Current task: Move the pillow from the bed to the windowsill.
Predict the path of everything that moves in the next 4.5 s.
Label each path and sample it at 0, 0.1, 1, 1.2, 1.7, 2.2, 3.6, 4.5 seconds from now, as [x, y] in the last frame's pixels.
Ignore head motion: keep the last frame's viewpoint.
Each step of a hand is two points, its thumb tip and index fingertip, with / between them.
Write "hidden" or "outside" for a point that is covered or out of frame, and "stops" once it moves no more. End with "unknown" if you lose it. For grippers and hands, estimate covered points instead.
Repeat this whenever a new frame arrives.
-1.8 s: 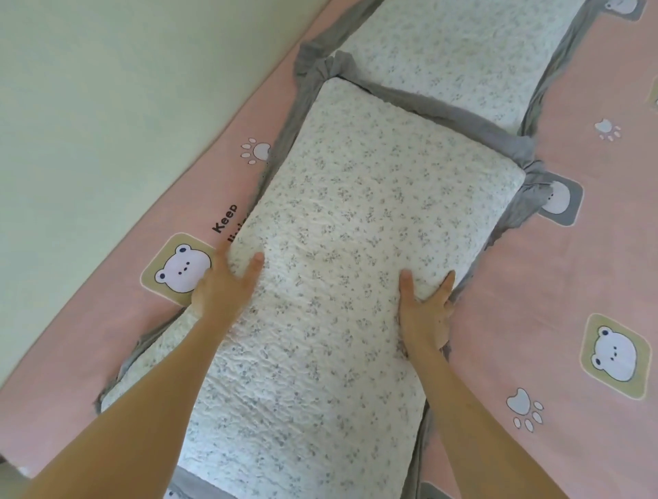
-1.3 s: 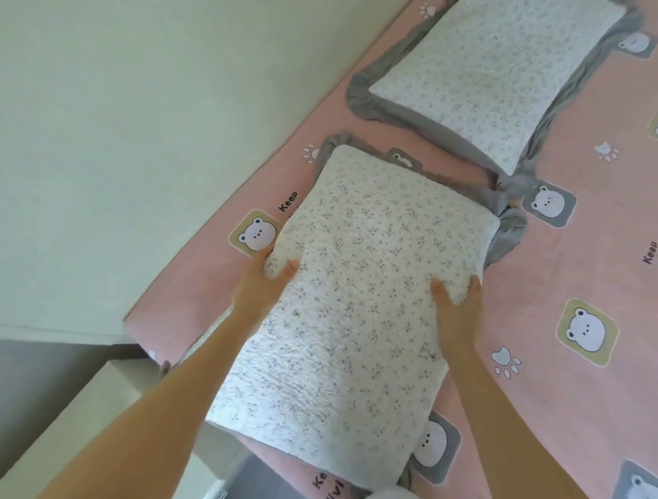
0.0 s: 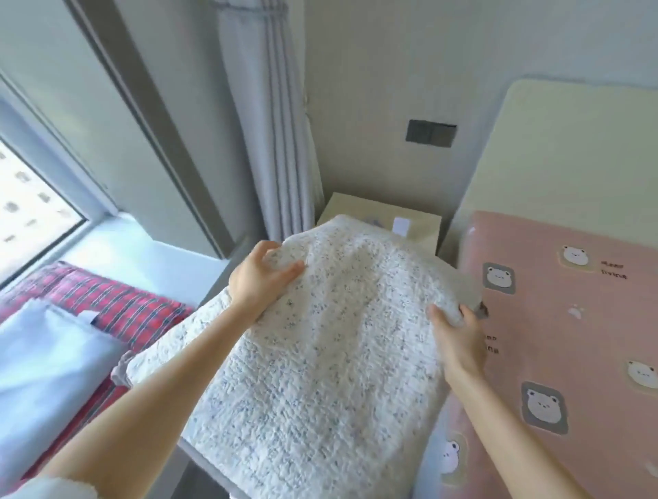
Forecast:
white floral pillow with gray ruffle: [334, 355] [313, 387] outside hidden outside outside hidden hidden
left hand: [306, 259]/[283, 245] [271, 292]/[245, 278] unknown
right hand: [433, 303]/[459, 301] [412, 322]/[438, 316] outside unknown

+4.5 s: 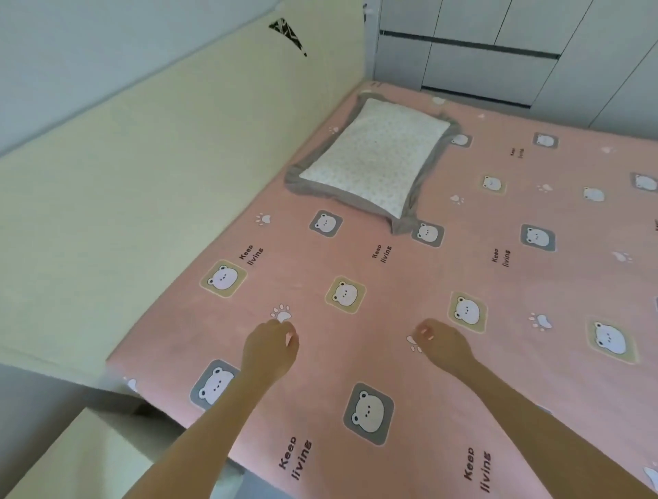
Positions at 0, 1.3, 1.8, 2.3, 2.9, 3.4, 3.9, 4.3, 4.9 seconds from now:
white floral pillow with gray ruffle: [377, 156] hidden hidden [362, 177] [350, 236] [336, 315] [335, 323] [339, 325] [260, 447]
right hand: [413, 331]/[415, 334] [384, 264]/[395, 259] [385, 264]/[396, 257] [385, 266]/[395, 259] [385, 297]/[401, 291] [352, 397]/[386, 382] [373, 291]/[411, 297] [377, 292]/[408, 287] [307, 357]/[339, 328]

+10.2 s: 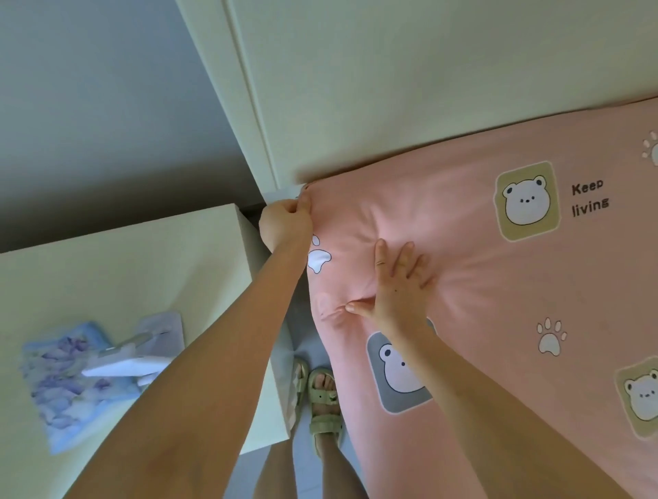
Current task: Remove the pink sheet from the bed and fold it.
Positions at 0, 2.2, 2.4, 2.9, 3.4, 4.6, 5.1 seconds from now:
pink bear-print bed sheet: [504, 298] outside outside [653, 393] stops
left hand: [304, 194]/[294, 222] outside [169, 121]/[201, 78] [536, 432]/[574, 393] unknown
right hand: [343, 308]/[384, 238] outside [461, 222]/[441, 140] outside unknown

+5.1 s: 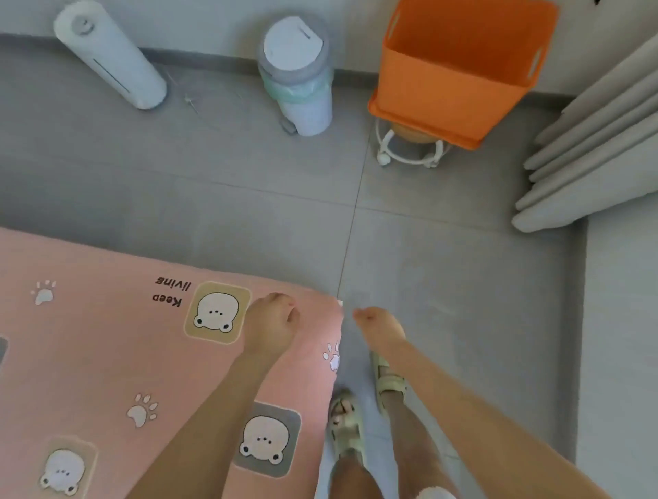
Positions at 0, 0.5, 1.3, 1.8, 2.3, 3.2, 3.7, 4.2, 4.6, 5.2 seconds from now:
pink bear-print bed sheet: [144, 370] [165, 394] [181, 393] [160, 384] [166, 397] [178, 370] [220, 366] [248, 352] outside outside
left hand: [291, 313]/[291, 314] [323, 293]/[309, 307] [298, 259]/[294, 268] [330, 295]/[295, 306] [336, 295]/[334, 300] [336, 184]/[340, 184] [344, 199]/[340, 199] [372, 151]/[378, 151] [291, 233]/[298, 211] [200, 94]/[206, 99]
right hand: [358, 311]/[364, 331] [326, 317]/[342, 326] [366, 309]/[370, 327] [295, 383]/[287, 389] [343, 319]/[349, 327] [340, 326]/[339, 323] [459, 330]/[468, 350] [473, 314]/[481, 336] [470, 322]/[474, 334] [398, 68]/[426, 104]

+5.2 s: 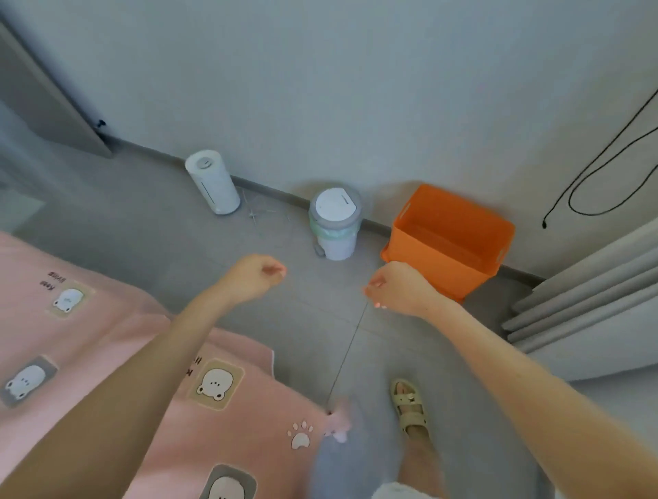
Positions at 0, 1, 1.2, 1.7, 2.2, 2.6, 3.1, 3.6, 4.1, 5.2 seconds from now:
pink bear-print bed sheet: [144, 391] [144, 391] [144, 391] [144, 391] [144, 391] [144, 391] outside outside outside outside
left hand: [283, 273]/[284, 271] [7, 117]/[16, 124] outside outside outside outside outside outside outside outside
right hand: [370, 285]/[380, 302] [80, 87]/[102, 91] [31, 79]/[47, 80] outside outside outside outside outside outside outside

